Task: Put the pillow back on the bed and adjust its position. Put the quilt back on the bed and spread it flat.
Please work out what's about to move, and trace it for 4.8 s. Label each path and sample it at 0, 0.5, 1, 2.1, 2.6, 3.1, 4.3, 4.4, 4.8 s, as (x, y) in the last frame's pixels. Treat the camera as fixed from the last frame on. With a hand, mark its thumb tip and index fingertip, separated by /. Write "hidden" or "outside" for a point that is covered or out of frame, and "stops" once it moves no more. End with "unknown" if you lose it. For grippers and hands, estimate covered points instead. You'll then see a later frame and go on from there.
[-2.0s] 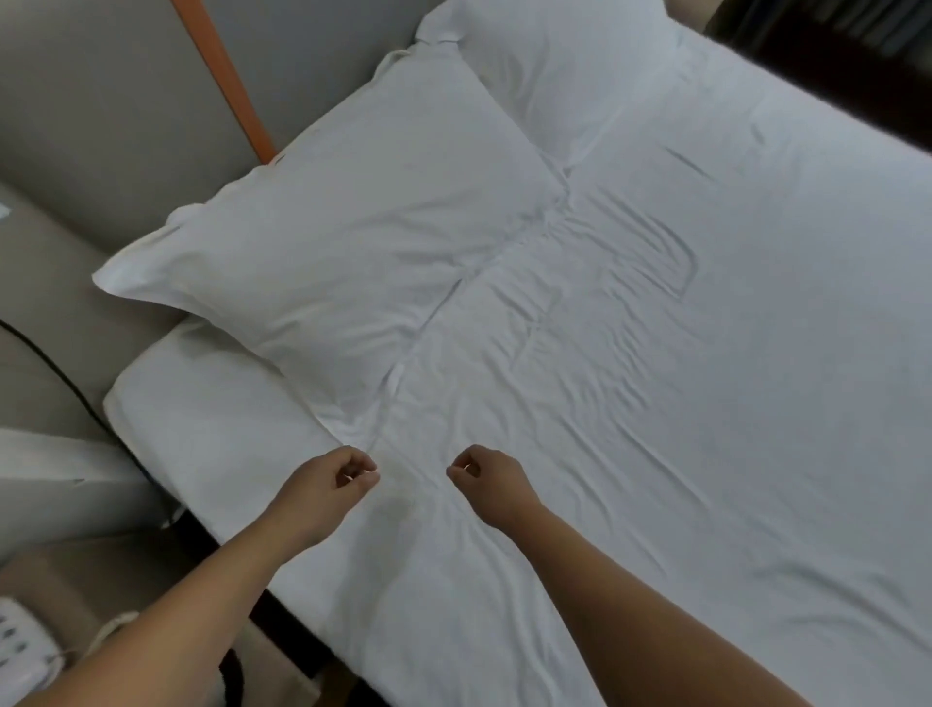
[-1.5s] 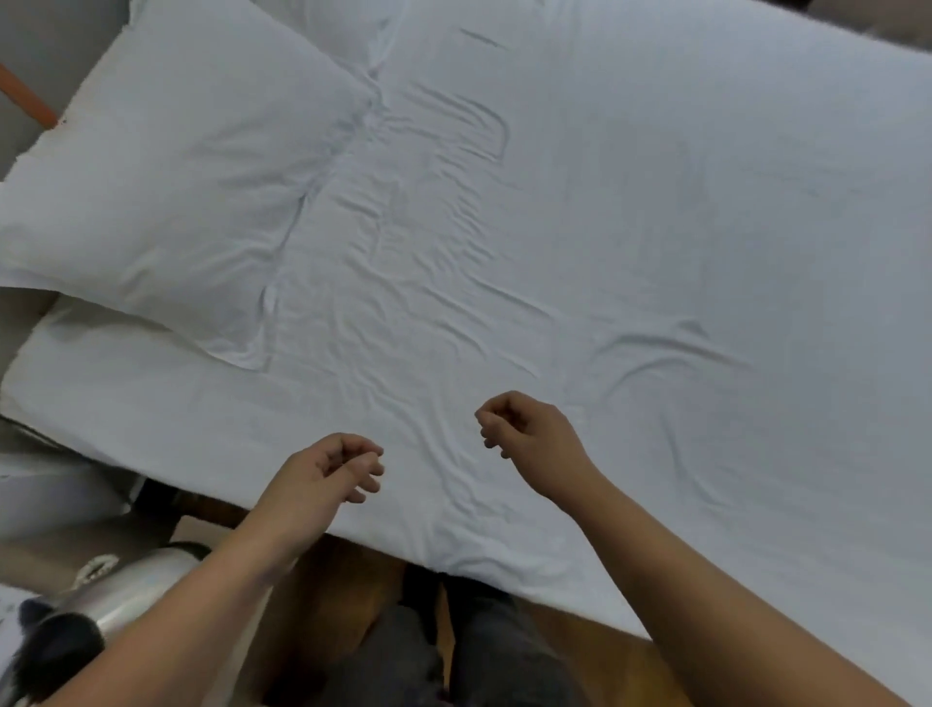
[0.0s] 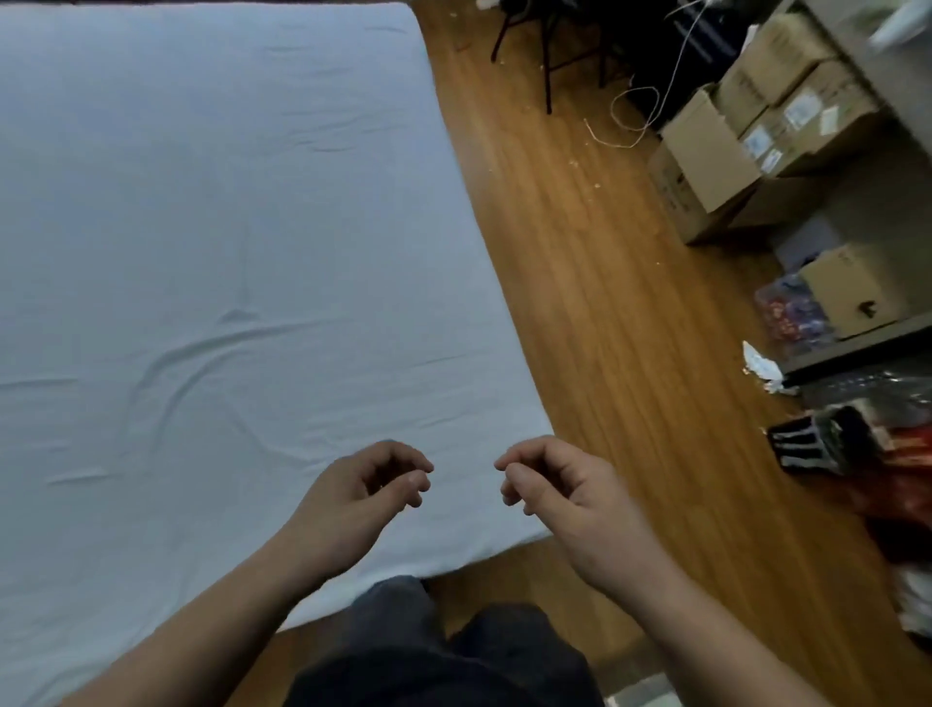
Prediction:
left hand: (421, 479)/(434, 476) (597, 356)/(610, 351) (747, 322)/(757, 316) outside outside outside outside outside outside
right hand: (513, 471)/(497, 471) (749, 353)/(740, 357) (813, 282)/(805, 287) outside outside outside outside outside outside

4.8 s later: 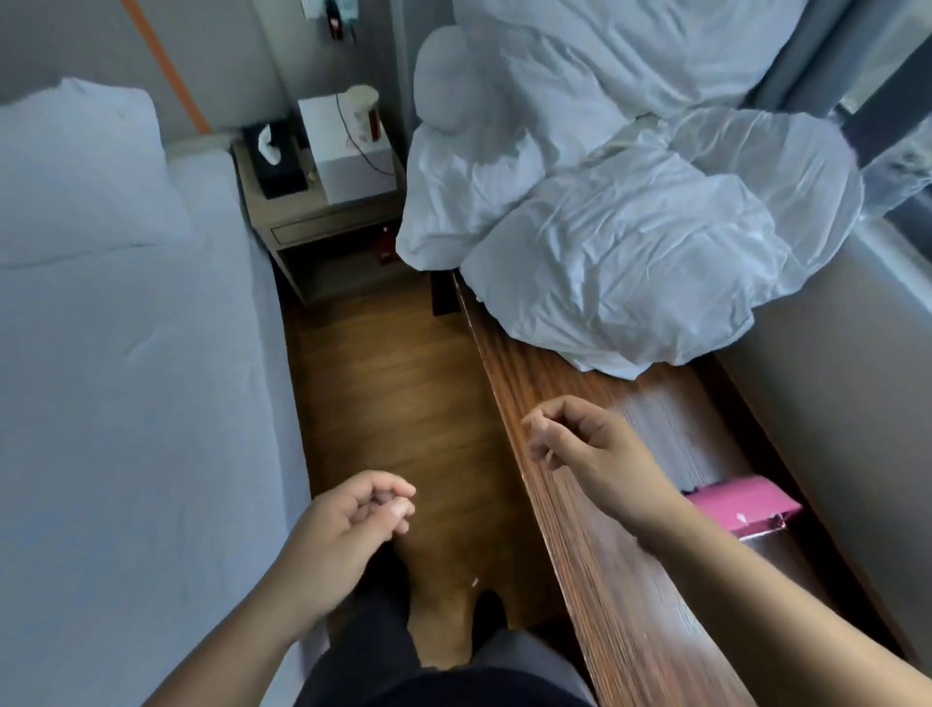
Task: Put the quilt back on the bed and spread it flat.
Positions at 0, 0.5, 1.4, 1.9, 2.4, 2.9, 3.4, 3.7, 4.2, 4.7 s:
white quilt: (612, 168) (612, 168) (593, 211) (592, 209) (585, 154) (568, 12) outside outside outside outside
left hand: (399, 504)/(417, 498) (427, 166)/(442, 162) outside outside/(527, 10) outside outside outside unknown
right hand: (538, 420)/(527, 430) (601, 243)/(593, 234) (591, 189)/(701, 196) (635, 181)/(658, 191) (634, 89)/(646, 76) outside outside outside outside outside

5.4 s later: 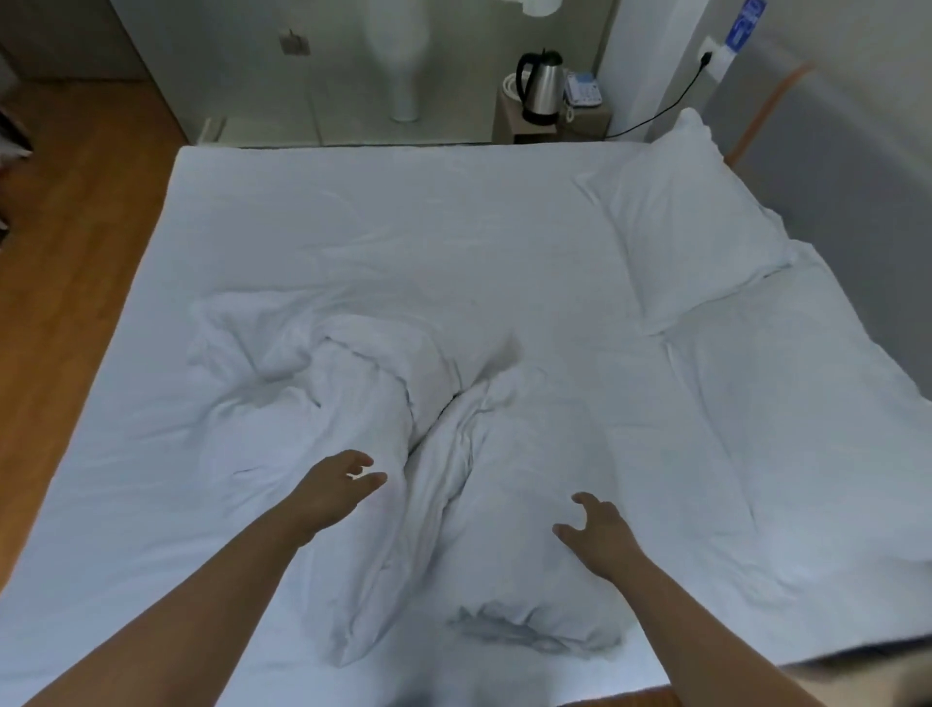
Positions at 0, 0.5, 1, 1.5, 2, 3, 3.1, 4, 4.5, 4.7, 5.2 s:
white quilt: (408, 459) (408, 459) (446, 459) (489, 431) (456, 453) (465, 458) (478, 462) (658, 240) (716, 401) (702, 392) (607, 413)
left hand: (384, 471)/(374, 460) (454, 515)/(447, 492) (585, 529)/(543, 499) (521, 425)/(490, 419) (410, 466)/(384, 465) (511, 433)/(501, 416) (508, 402)/(498, 386) (641, 247)/(572, 137) (650, 385)/(612, 340) (731, 266)/(668, 278) (591, 313)/(576, 323)
right hand: (552, 526)/(574, 497) (531, 519)/(574, 492) (582, 510)/(592, 525) (520, 526)/(497, 487) (543, 450)/(557, 461) (459, 545)/(468, 548) (482, 495)/(487, 497) unknown

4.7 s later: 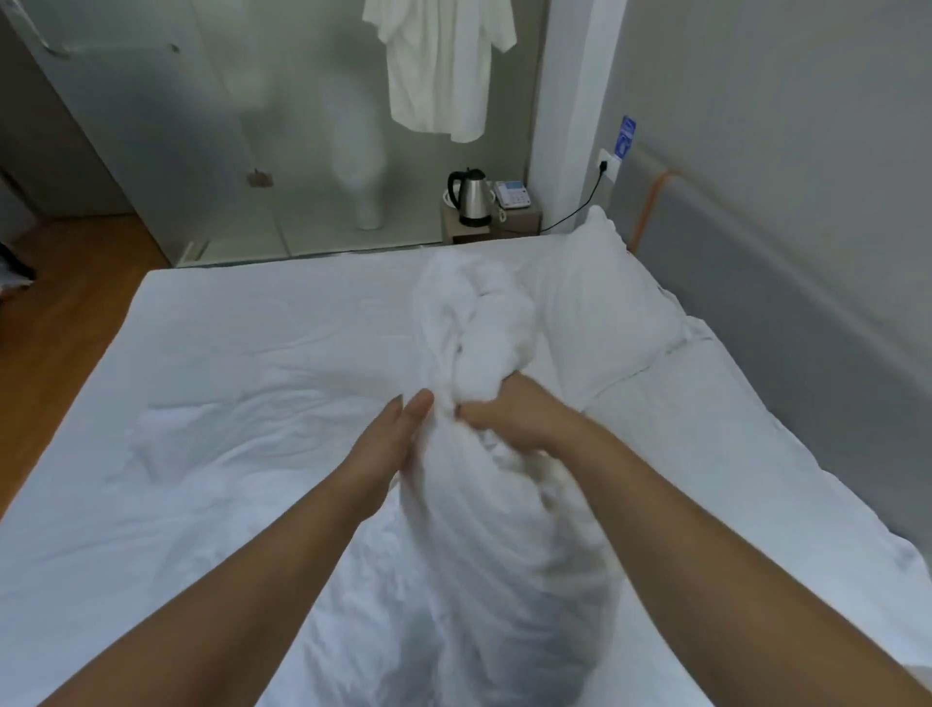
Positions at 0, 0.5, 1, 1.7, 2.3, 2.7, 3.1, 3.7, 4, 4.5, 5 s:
white quilt: (451, 503) (402, 523) (450, 519) (390, 539) (310, 549) (313, 568) (299, 566) (78, 655) (168, 654) (151, 658) (37, 687)
left hand: (431, 387)/(434, 389) (372, 426)/(369, 434) (429, 424)/(431, 423) (195, 620)/(192, 612) (137, 615)/(147, 587) (181, 577)/(205, 510) (138, 520)/(145, 520) outside (12, 529)/(46, 482) outside outside
right hand: (459, 416)/(460, 406) (386, 640)/(481, 503) (610, 420)/(649, 403) (308, 545)/(339, 523) (233, 570)/(247, 545) (198, 701)/(200, 671) (129, 633)/(239, 586) outside outside outside outside

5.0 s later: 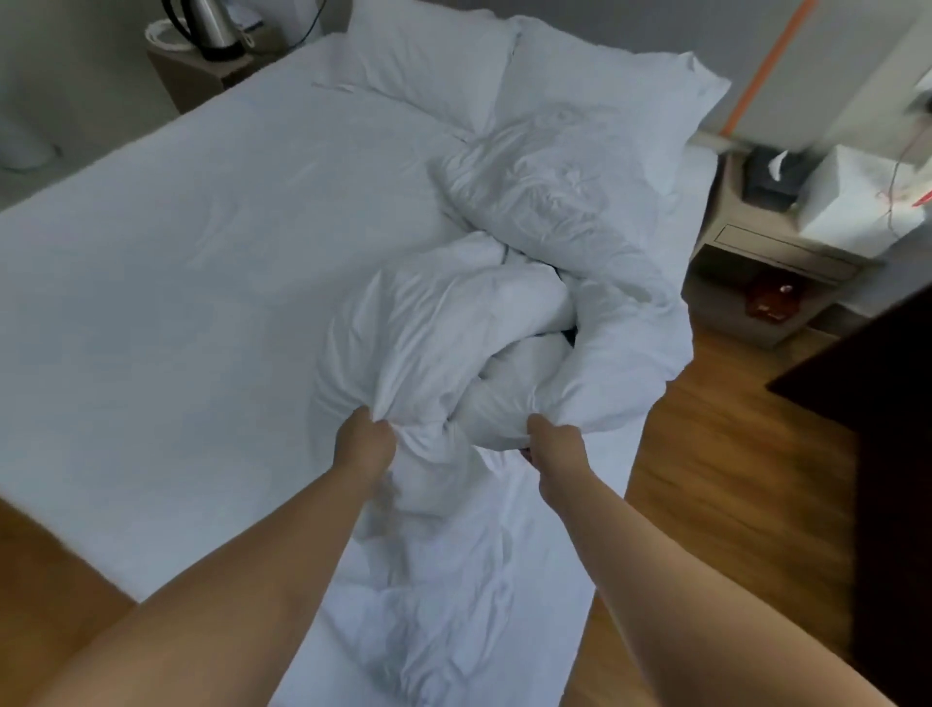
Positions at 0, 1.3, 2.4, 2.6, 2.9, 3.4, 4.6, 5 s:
white quilt: (502, 357) (419, 379) (450, 431) (438, 447) (413, 435) (435, 433) (435, 433) (82, 270)
left hand: (373, 422)/(383, 429) (205, 353)/(216, 366) (235, 457)/(204, 429) (217, 441)/(214, 445) (125, 310)/(126, 307) (116, 417)/(140, 397) (12, 229)/(29, 228) outside
right hand: (527, 426)/(524, 424) (402, 487)/(490, 463) (270, 562)/(309, 555) (314, 517)/(326, 519) (356, 614)/(369, 599) (150, 428)/(233, 448) (53, 228)/(118, 256) (54, 234)/(85, 249)

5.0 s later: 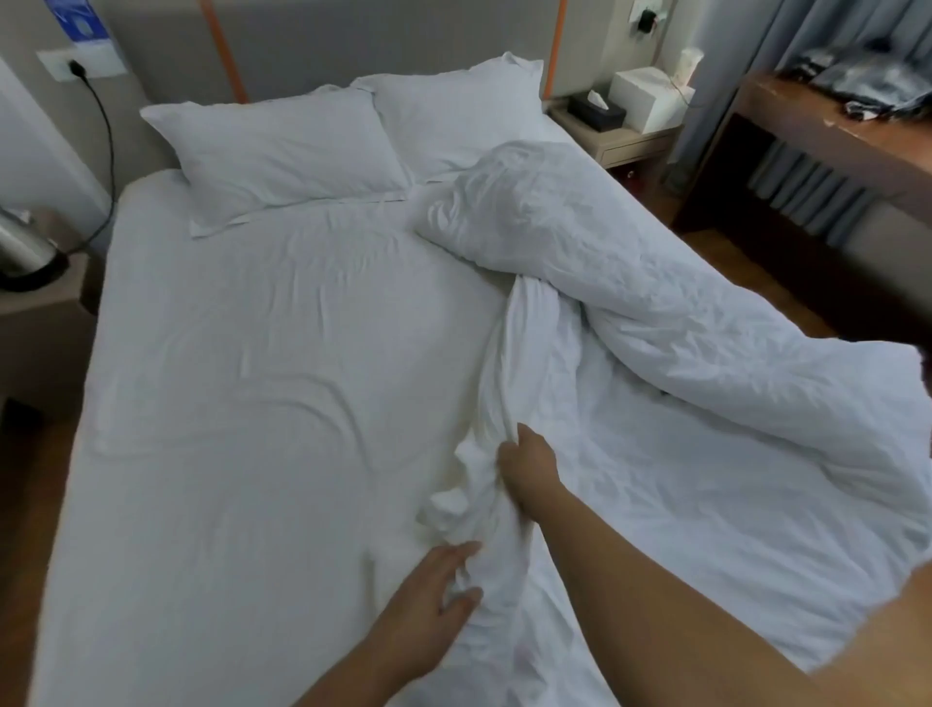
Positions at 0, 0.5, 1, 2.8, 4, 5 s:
white quilt: (648, 408) (507, 461) (463, 489) (248, 310) (293, 332) (289, 307)
left hand: (481, 585)/(489, 547) (187, 602)/(203, 615) (107, 605)/(116, 627) (190, 373)/(203, 390) (229, 288)/(230, 315) (234, 268)/(239, 288)
right hand: (506, 446)/(506, 445) (344, 539)/(336, 558) (290, 578)/(329, 541) (149, 368)/(132, 367) (195, 330)/(198, 328) (171, 300)/(195, 303)

